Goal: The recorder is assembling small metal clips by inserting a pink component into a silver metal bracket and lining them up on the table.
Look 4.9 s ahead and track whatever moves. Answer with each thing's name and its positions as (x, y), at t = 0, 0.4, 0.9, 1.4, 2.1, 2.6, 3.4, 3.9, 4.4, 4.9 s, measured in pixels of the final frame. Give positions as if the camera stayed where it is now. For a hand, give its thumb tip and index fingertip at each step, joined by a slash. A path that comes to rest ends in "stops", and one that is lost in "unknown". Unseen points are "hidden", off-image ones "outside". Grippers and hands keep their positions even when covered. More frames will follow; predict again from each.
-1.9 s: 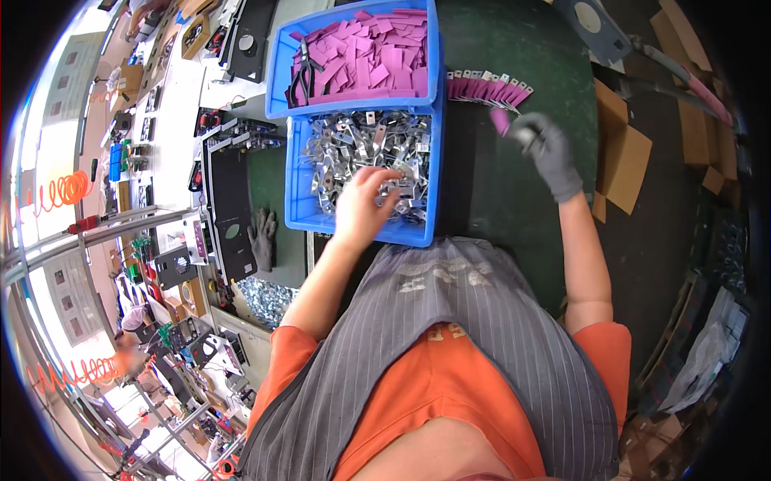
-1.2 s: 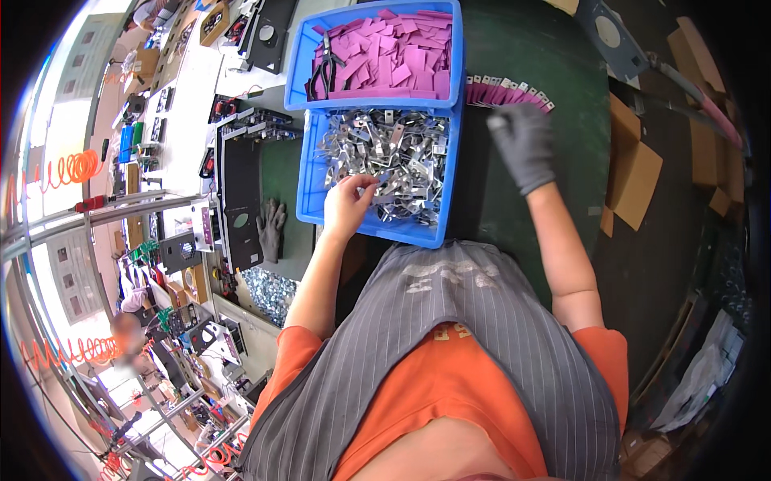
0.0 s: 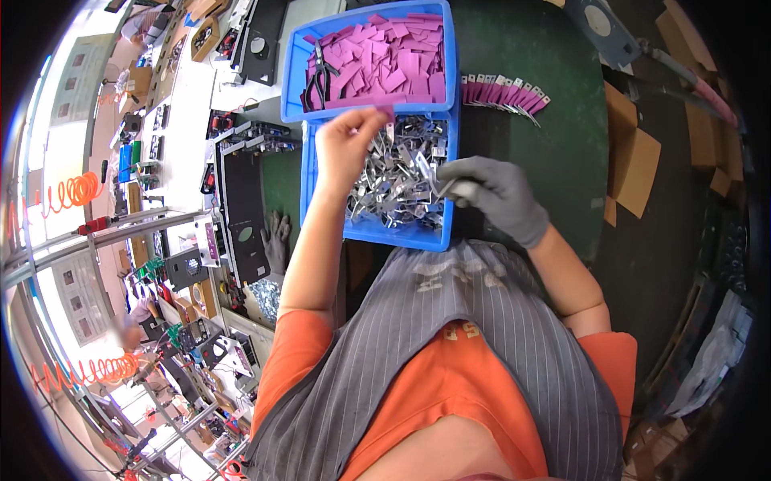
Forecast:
silver metal bracket: (430, 178) (441, 199) (459, 205) (455, 205) (537, 114) (532, 113) (532, 113) (532, 113) (532, 113) hidden
pink sleeve: (384, 113) (416, 172) (425, 211) (445, 206) (543, 104) (538, 105) (538, 105) (538, 105) (538, 105) hidden
silver metal bracket: hidden hidden hidden hidden hidden hidden (418, 194) (442, 193) (464, 204) (535, 115)
pink sleeve: hidden hidden hidden hidden hidden hidden (362, 103) (416, 175) (437, 211) (544, 103)
left hand: (382, 116)/(382, 114) (418, 178)/(412, 171) (432, 218)/(436, 202) (447, 217)/(448, 192) (409, 215)/(409, 199) (371, 166)/(369, 163) (365, 102)/(365, 101) (414, 179)/(407, 178) (441, 221)/(443, 204) (425, 198)/(423, 174)
right hand: (460, 187)/(444, 177) (492, 217)/(473, 196) (486, 177)/(466, 168) (471, 192)/(463, 183) (544, 119)/(546, 114) (414, 184)/(413, 181) (447, 198)/(426, 185) (486, 219)/(465, 220) (482, 188)/(461, 164) (544, 131)/(544, 123)

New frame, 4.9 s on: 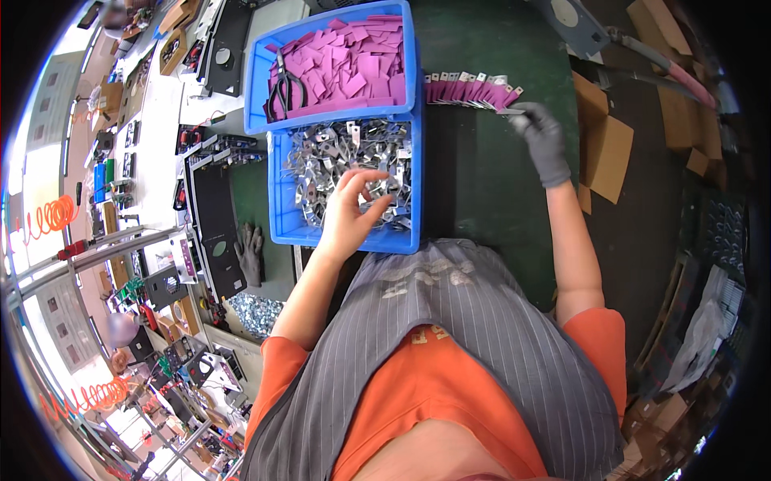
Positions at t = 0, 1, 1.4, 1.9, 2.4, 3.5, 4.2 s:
silver metal bracket: hidden hidden (365, 206) (369, 202) (410, 194) (531, 113) (512, 106)
pink sleeve: hidden hidden hidden (322, 61) (377, 170) (537, 102) (520, 97)
left hand: (393, 201)/(389, 176) (363, 204)/(361, 201) (331, 80)/(327, 77) (326, 59)/(324, 61) (381, 177)/(373, 173) (390, 203)/(391, 187) (335, 190)/(334, 184)
right hand: (513, 125)/(512, 117) (382, 195)/(383, 189) (382, 210)/(376, 204) (388, 204)/(374, 198) (457, 196)/(443, 182) (535, 125)/(533, 116) (418, 164)/(412, 157)

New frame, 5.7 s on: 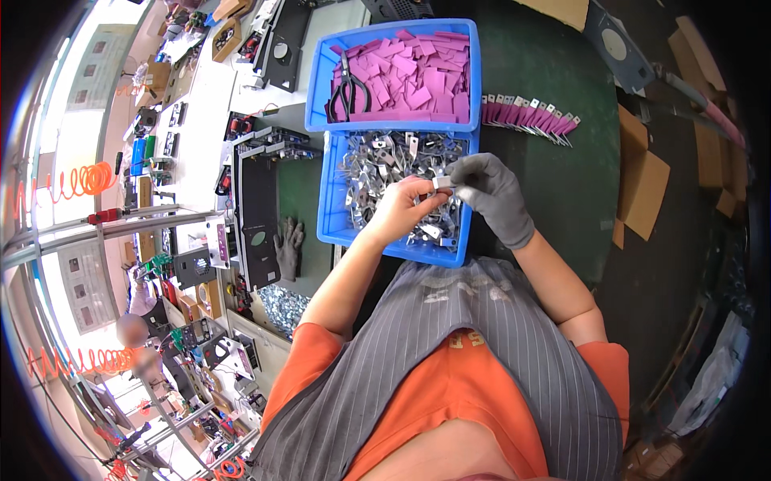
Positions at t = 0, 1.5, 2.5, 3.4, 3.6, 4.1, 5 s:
silver metal bracket: (442, 183) (452, 215) (453, 215) (490, 240) (493, 228) (487, 226) (485, 238)
pink sleeve: hidden (403, 95) (385, 90) (466, 224) (460, 219) (457, 206) (461, 237)
left hand: (445, 203)/(447, 191) (404, 93)/(406, 84) (388, 87)/(384, 91) (458, 223)/(464, 205) (454, 218)/(461, 204) (450, 203)/(445, 199) (454, 245)/(455, 227)
right hand: (464, 190)/(464, 174) (461, 213)/(453, 208) (462, 211)/(454, 204) (519, 224)/(504, 213) (523, 211)/(509, 199) (526, 224)/(520, 210) (504, 221)/(489, 217)

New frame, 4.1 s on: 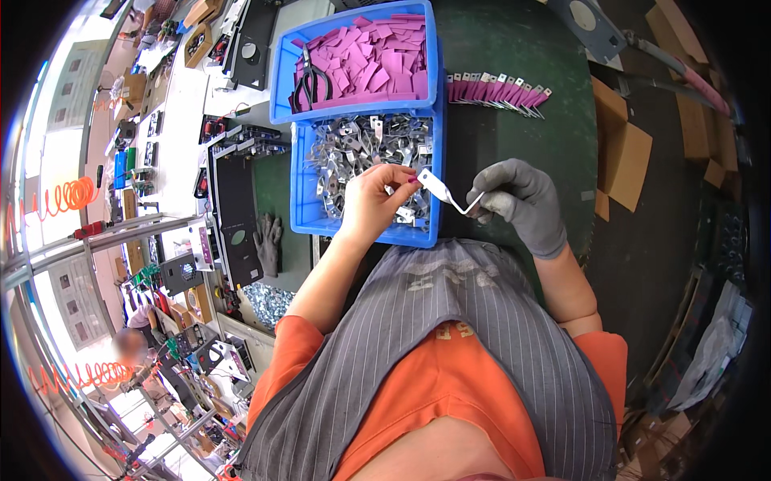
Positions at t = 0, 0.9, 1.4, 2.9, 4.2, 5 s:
silver metal bracket: (448, 198) (450, 212) (457, 188) (537, 111) stops
pink sleeve: (412, 179) (422, 212) (443, 180) (544, 102) stops
pink sleeve: hidden hidden hidden (335, 89) (410, 170) (429, 203)
left hand: (417, 182)/(411, 179) (426, 225)/(426, 208) (431, 209)/(430, 187) (349, 88)/(348, 83) (416, 179)/(406, 176) (438, 209)/(438, 195)
right hand: (492, 194)/(484, 181) (471, 194)/(455, 192) (476, 185)/(471, 174) (387, 173)/(380, 164) (486, 216)/(471, 200) (457, 190)/(452, 177)

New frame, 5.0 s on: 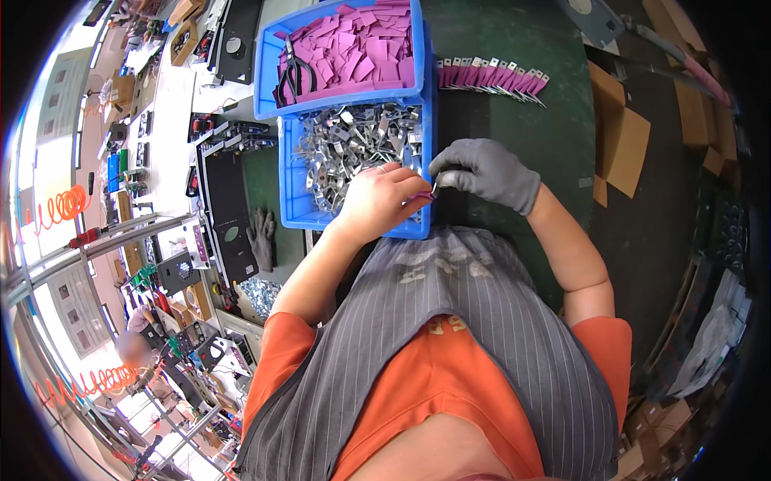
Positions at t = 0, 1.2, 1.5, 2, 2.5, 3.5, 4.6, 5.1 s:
silver metal bracket: (434, 189) (535, 95) stops
pink sleeve: (418, 196) (541, 86) stops
silver metal bracket: hidden hidden hidden (374, 154) (392, 178) (389, 162) (427, 184) (430, 189)
pink sleeve: hidden hidden hidden hidden hidden (335, 65) (389, 173) (402, 183)
left hand: (428, 201)/(428, 186) (363, 177)/(362, 169) (361, 186)/(360, 177) (384, 161)/(386, 166) (350, 99)/(349, 105) (322, 62)/(329, 59) (401, 185)/(399, 164) (409, 195)/(411, 175)
right hand: (448, 181)/(442, 168) (397, 166)/(398, 161) (403, 173)/(408, 170) (393, 157)/(390, 146) (406, 186)/(405, 176) (406, 166)/(394, 157) (469, 172)/(447, 158) (455, 171)/(436, 167)

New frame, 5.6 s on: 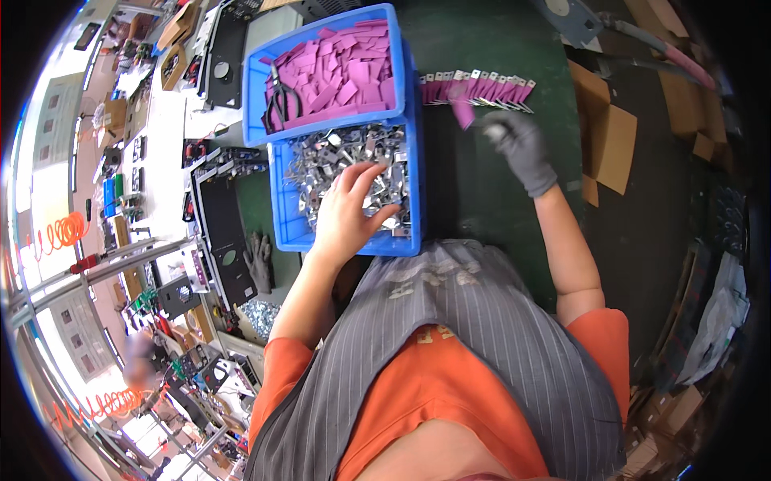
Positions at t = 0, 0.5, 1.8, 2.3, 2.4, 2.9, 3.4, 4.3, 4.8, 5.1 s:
silver metal bracket: (472, 125) (529, 109) stops
pink sleeve: (463, 113) (533, 100) stops
silver metal bracket: hidden hidden hidden hidden hidden (357, 160) (390, 170) (387, 191) (403, 225) (504, 119)
pink sleeve: hidden hidden (326, 86) (303, 176) (298, 187) (316, 205) (378, 227) (387, 230) (388, 238) (501, 106)
left hand: (396, 206)/(388, 168) (359, 205)/(351, 186) (329, 82)/(327, 79) (299, 167)/(305, 169) (294, 178)/(299, 178) (312, 198)/(320, 192) (374, 219)/(386, 215) (380, 221)/(399, 214) (397, 230)/(399, 221) (389, 217)/(383, 194)
right hand: (494, 133)/(491, 125) (530, 114)/(532, 101) (386, 211)/(391, 207) (380, 206)/(379, 199) (377, 198)/(374, 189) (368, 166)/(365, 156) (402, 153)/(394, 142) (399, 172)/(390, 158) (421, 223)/(401, 212) (516, 134)/(512, 120)

